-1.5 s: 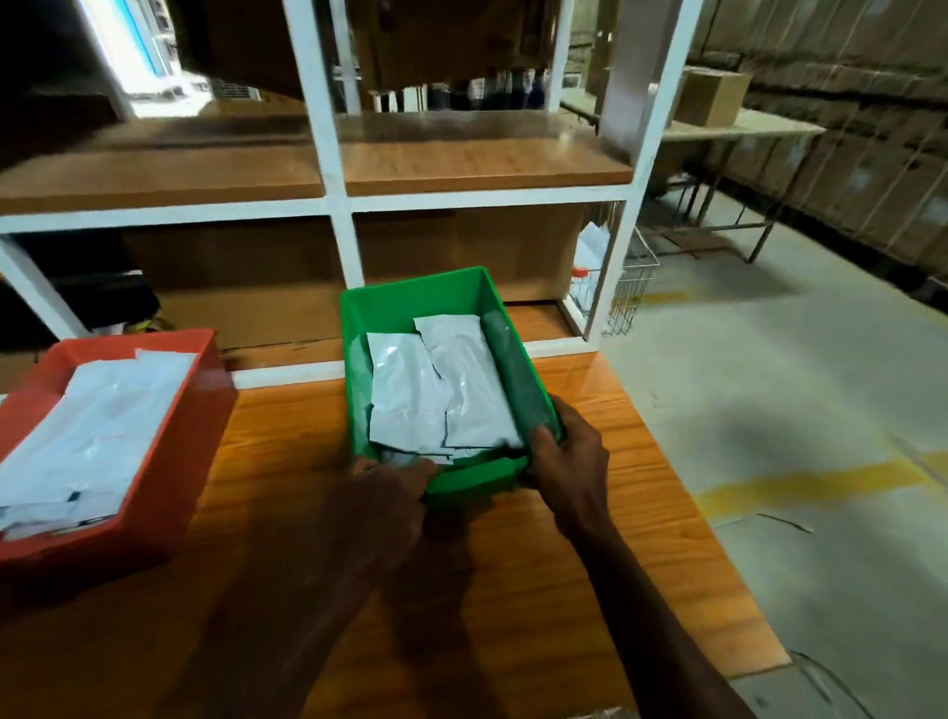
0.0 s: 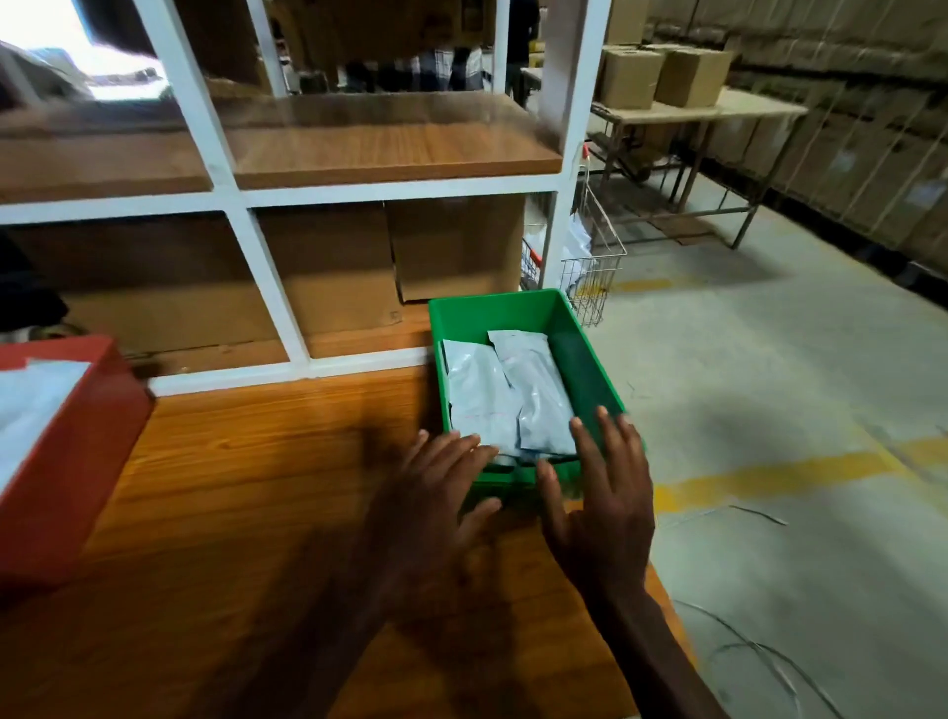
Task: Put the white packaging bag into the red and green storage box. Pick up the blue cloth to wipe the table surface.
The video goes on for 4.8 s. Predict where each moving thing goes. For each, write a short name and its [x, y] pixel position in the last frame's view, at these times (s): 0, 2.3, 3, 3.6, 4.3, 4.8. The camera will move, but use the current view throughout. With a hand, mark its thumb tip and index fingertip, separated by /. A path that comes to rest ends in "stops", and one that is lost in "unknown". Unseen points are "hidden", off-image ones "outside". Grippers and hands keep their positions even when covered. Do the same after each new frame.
green storage box: [518, 388] [518, 388] [516, 399] [515, 402] [498, 422] hidden
red storage box: [52, 452] [346, 423] [361, 411] [369, 413] stops
left hand: [494, 499]/[489, 452] [257, 562]/[265, 525] [309, 532]/[313, 498] [320, 534]/[321, 501] [266, 552]/[256, 502] outside
right hand: [548, 463]/[577, 424] [311, 535]/[294, 521] [438, 483]/[453, 452] [470, 493]/[477, 479] [357, 568]/[364, 507] outside

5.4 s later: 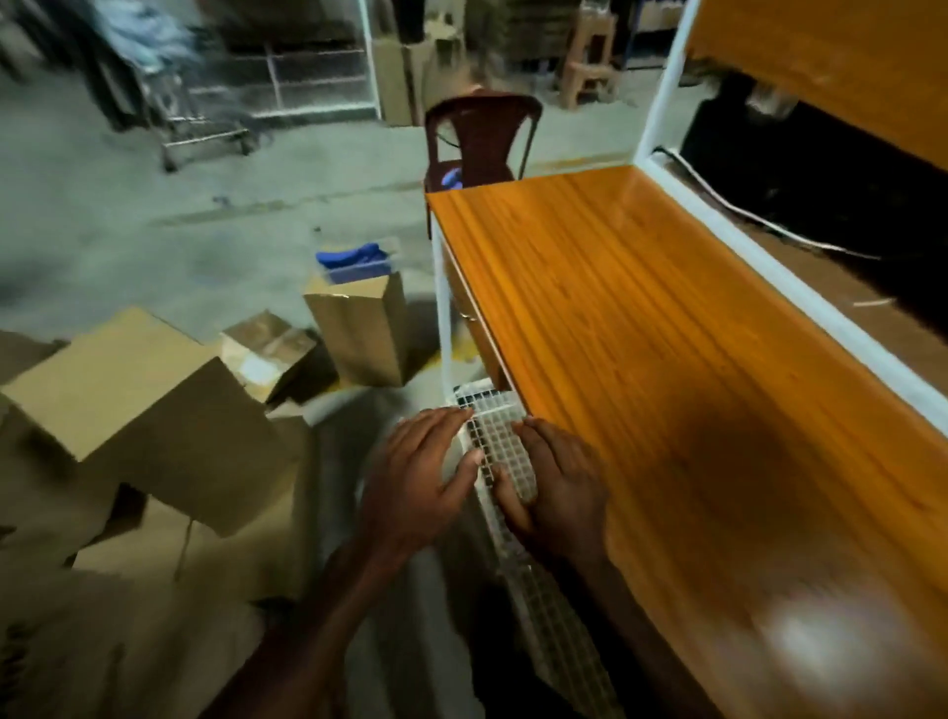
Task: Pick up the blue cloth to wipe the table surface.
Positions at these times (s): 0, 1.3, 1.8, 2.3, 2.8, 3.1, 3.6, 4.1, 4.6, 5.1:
blue cloth: [354, 262] [327, 212] [316, 171] [328, 46] [503, 164] [512, 166] [570, 183] [594, 167] [613, 179] [541, 224]
left hand: [473, 449]/[467, 414] [331, 254]/[333, 244] [314, 211]/[322, 210] [340, 105]/[351, 102] [486, 235]/[502, 231] [515, 214]/[532, 215] [531, 217]/[547, 212] [528, 223]/[546, 215] [534, 214]/[550, 206] [533, 216]/[550, 209]
right hand: [502, 466]/[520, 429] [356, 260]/[357, 251] [347, 210]/[349, 215] [389, 116]/[390, 109] [517, 264]/[528, 252] [529, 240]/[552, 234] [559, 231]/[597, 237] [591, 203]/[629, 214] [611, 215]/[648, 227] [538, 270]/[577, 280]

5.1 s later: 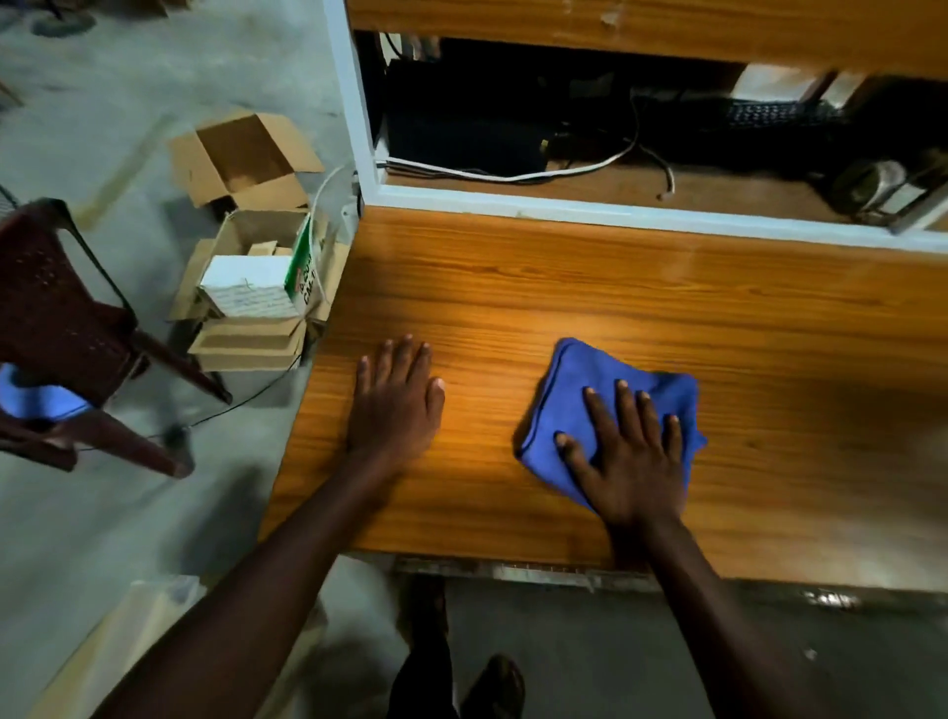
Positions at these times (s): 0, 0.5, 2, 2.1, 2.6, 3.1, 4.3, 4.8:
blue cloth: [610, 426] [682, 436] [780, 381] [795, 405] [779, 338] [810, 338] [835, 318] [929, 433]
left hand: [436, 383]/[423, 348] [439, 391]/[425, 354] [624, 370]/[604, 336] [653, 355]/[631, 323] [661, 351]/[645, 318] [661, 353]/[645, 319] [662, 350]/[641, 319] [766, 382]/[740, 352]
right hand: [565, 441]/[592, 399] [637, 437]/[667, 398] [744, 382]/[762, 355] [755, 405]/[778, 377] [750, 340]/[768, 317] [776, 335]/[796, 317] [801, 317]/[813, 298] [890, 435]/[902, 399]

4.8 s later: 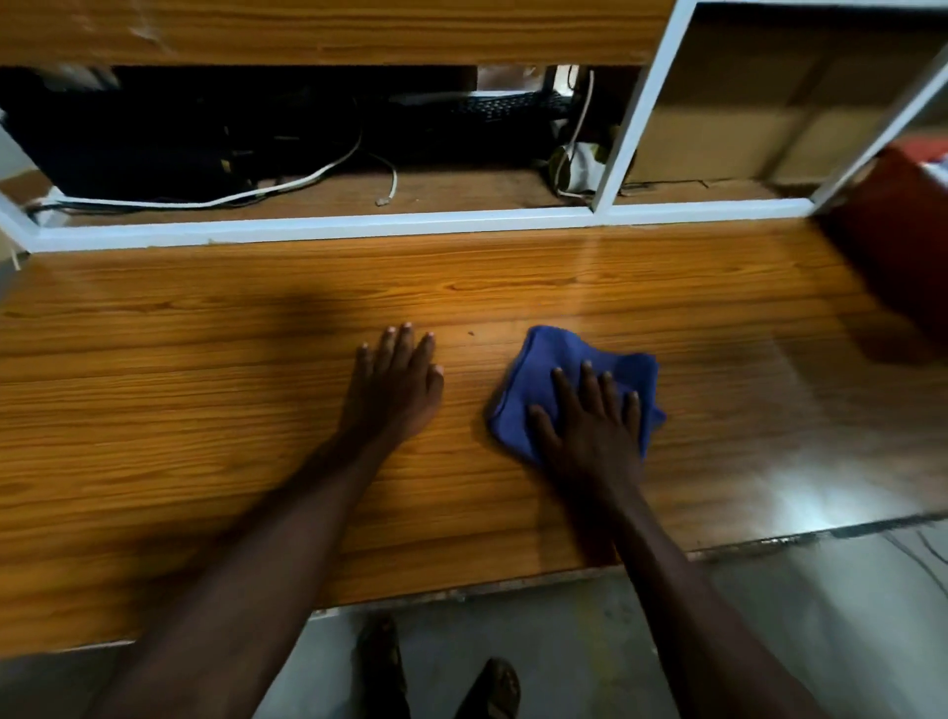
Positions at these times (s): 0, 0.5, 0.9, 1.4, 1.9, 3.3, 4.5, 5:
blue cloth: [575, 400] [625, 457] [647, 401] [674, 379] [672, 318] [735, 361] [851, 425] [814, 350]
left hand: [435, 376]/[426, 347] [437, 375]/[427, 342] [439, 371]/[428, 338] [537, 363]/[524, 335] [537, 362]/[521, 336] [617, 356]/[597, 326] [694, 369]/[682, 334] [738, 351]/[710, 323]
right hand: [535, 410]/[560, 371] [580, 457]/[612, 419] [607, 401]/[636, 374] [629, 376]/[664, 357] [638, 315]/[666, 298] [700, 364]/[716, 336] [810, 421]/[835, 397] [785, 354]/[795, 326]

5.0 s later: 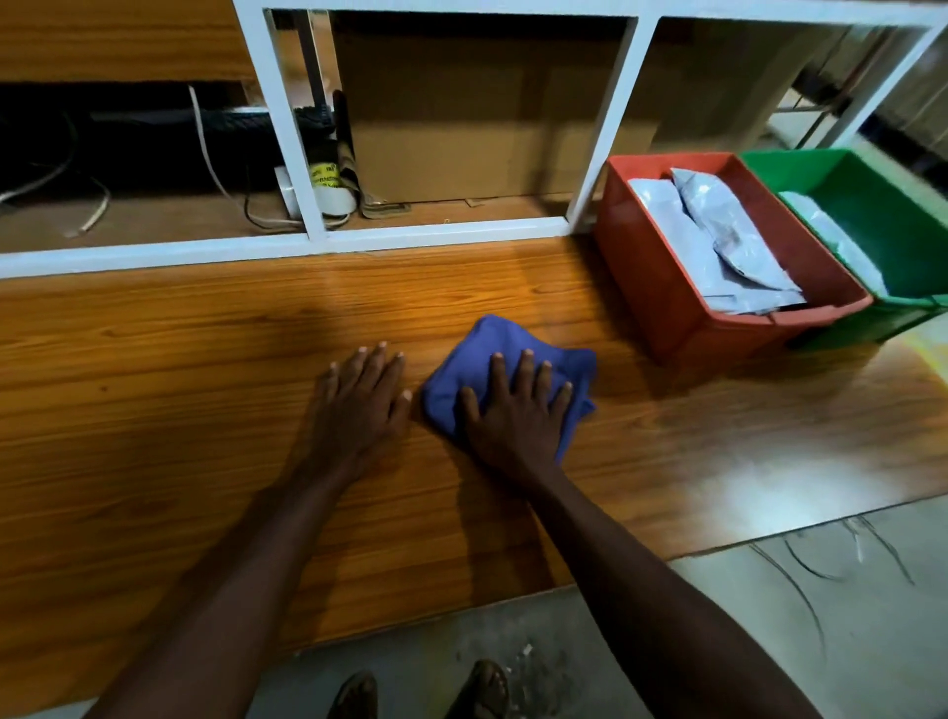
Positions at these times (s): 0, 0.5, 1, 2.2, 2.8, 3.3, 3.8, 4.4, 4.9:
blue cloth: [508, 387] [520, 320] [532, 280] [661, 455] [812, 417] [906, 426] [836, 415] [704, 465] [463, 479]
left hand: [404, 395]/[397, 361] [439, 388]/[428, 358] [441, 384]/[428, 354] [502, 403]/[489, 364] [537, 417]/[522, 381] [546, 416]/[529, 380] [546, 413]/[529, 376] [516, 420]/[501, 383] [317, 465]/[306, 421]
right hand: [467, 393]/[499, 360] [488, 329]/[506, 301] [503, 284]/[522, 262] [622, 455]/[648, 417] [782, 412]/[804, 393] [859, 411]/[893, 401] [805, 421]/[822, 394] [658, 469]/[682, 432] [427, 515]/[430, 451]

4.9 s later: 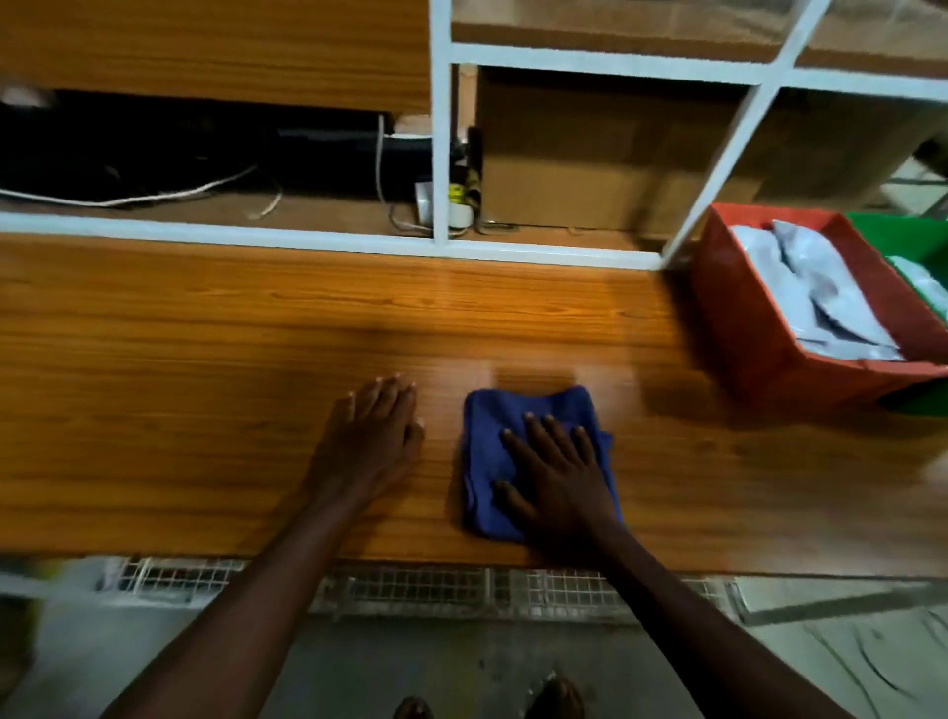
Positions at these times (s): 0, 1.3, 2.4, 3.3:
blue cloth: [536, 460] [13, 425] outside outside
left hand: [418, 422]/[411, 387] outside outside outside
right hand: [502, 482]/[509, 431] outside/[10, 415] outside outside

